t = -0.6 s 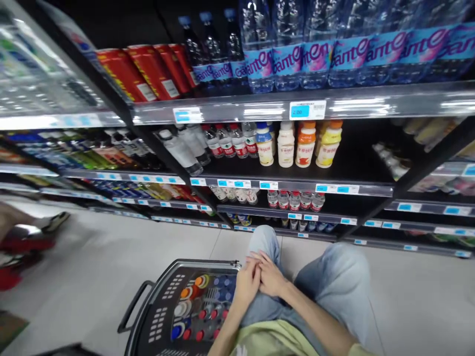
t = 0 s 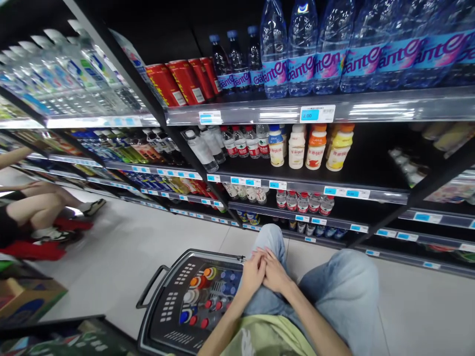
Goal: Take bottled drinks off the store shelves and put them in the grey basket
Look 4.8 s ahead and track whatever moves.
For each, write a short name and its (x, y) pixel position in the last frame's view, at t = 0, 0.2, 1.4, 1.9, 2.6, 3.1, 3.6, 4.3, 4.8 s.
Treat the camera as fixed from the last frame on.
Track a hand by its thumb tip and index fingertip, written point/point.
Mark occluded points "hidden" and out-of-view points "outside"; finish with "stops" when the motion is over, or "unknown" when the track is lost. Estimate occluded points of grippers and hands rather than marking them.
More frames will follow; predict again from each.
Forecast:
yellow drink bottle with orange cap: (339, 148) (339, 148) (339, 148) (339, 148) (306, 259) (300, 257) (286, 251) (288, 253) (294, 258)
left hand: (263, 260)/(268, 259) (267, 260)/(272, 255) (274, 269)/(279, 267) (274, 269)/(279, 267) (284, 282)/(284, 258) (283, 281)/(284, 261) (260, 248)/(264, 249) (271, 272)/(268, 252) (277, 281)/(277, 262)
right hand: (259, 275)/(249, 260) (269, 263)/(261, 260) unknown

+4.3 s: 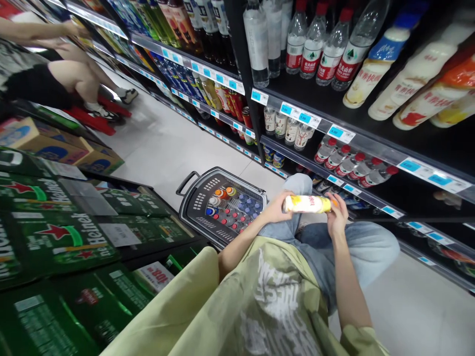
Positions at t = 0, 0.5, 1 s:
left hand: (293, 213)/(295, 196) (294, 221)/(301, 207) (299, 223)/(303, 208)

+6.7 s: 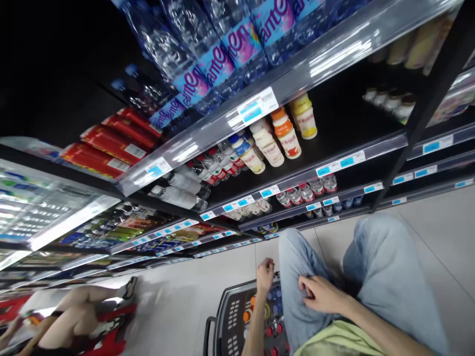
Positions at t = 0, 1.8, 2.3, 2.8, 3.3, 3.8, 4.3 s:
cream drink bottle with blue cap: (248, 154) (243, 186) (294, 267) (303, 259) (297, 266) (299, 274) (298, 280)
left hand: (274, 261)/(276, 263) (229, 184)/(232, 192) (278, 251)/(281, 259) (282, 248)/(283, 252) (266, 264)/(270, 268) (269, 264)/(275, 268) (267, 276)/(272, 282)

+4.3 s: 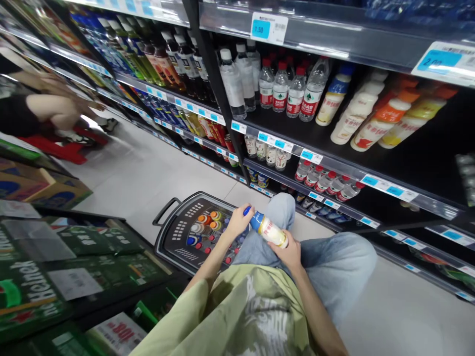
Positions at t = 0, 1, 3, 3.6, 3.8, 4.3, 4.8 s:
cream drink bottle with blue cap: (266, 228) (191, 231) (205, 232) (205, 232) (205, 232) (205, 232) hidden
left hand: (255, 208)/(253, 214) (192, 226)/(189, 229) (243, 256)/(242, 256) unknown
right hand: (270, 242)/(280, 231) (267, 242)/(278, 227) (262, 241)/(274, 227) (261, 240)/(271, 224) (262, 239)/(271, 223) stops

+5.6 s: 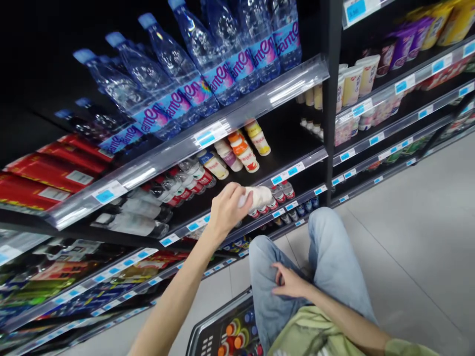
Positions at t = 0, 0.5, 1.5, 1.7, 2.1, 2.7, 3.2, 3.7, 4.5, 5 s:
white drink bottle with white cap: (255, 197) (266, 290) (260, 292) (260, 288) (264, 286) (232, 320) (227, 350) (239, 344) (244, 341) (238, 326)
left hand: (250, 192)/(246, 196) (255, 252)/(256, 257) (237, 279)/(240, 281) (236, 278)/(239, 280) (239, 288)/(243, 281) (214, 317)/(215, 319) (229, 339)/(226, 338) (242, 338)/(238, 338) (250, 343)/(240, 335) (249, 330)/(246, 332)
right hand: (273, 293)/(269, 267) (274, 333)/(275, 311) (276, 305)/(275, 281) (276, 295)/(277, 273) (285, 272)/(283, 269) (274, 291)/(277, 281) stops

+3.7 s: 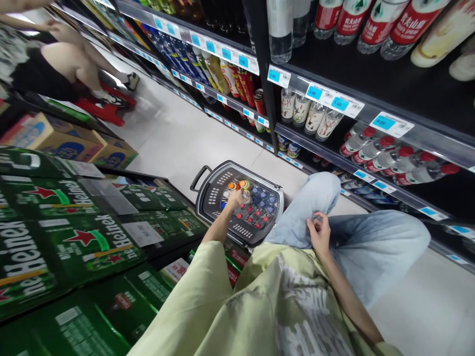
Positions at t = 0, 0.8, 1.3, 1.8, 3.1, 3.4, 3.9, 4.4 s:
white drink bottle with white cap: (243, 197) (245, 197) (248, 188) (256, 194) (273, 215) (273, 215) (273, 215) hidden
orange and white drink bottle: outside outside outside outside outside outside outside (315, 208)
left hand: (247, 197)/(243, 193) (246, 201)/(243, 192) (251, 197)/(247, 194) (260, 186)/(261, 185) outside outside outside (354, 197)/(345, 198)
right hand: (308, 219)/(313, 216) (308, 218)/(312, 216) (307, 217)/(311, 215) (305, 215)/(307, 212) (305, 219)/(308, 209) (305, 219)/(307, 209) (328, 212)/(324, 205) (326, 220)/(305, 219)

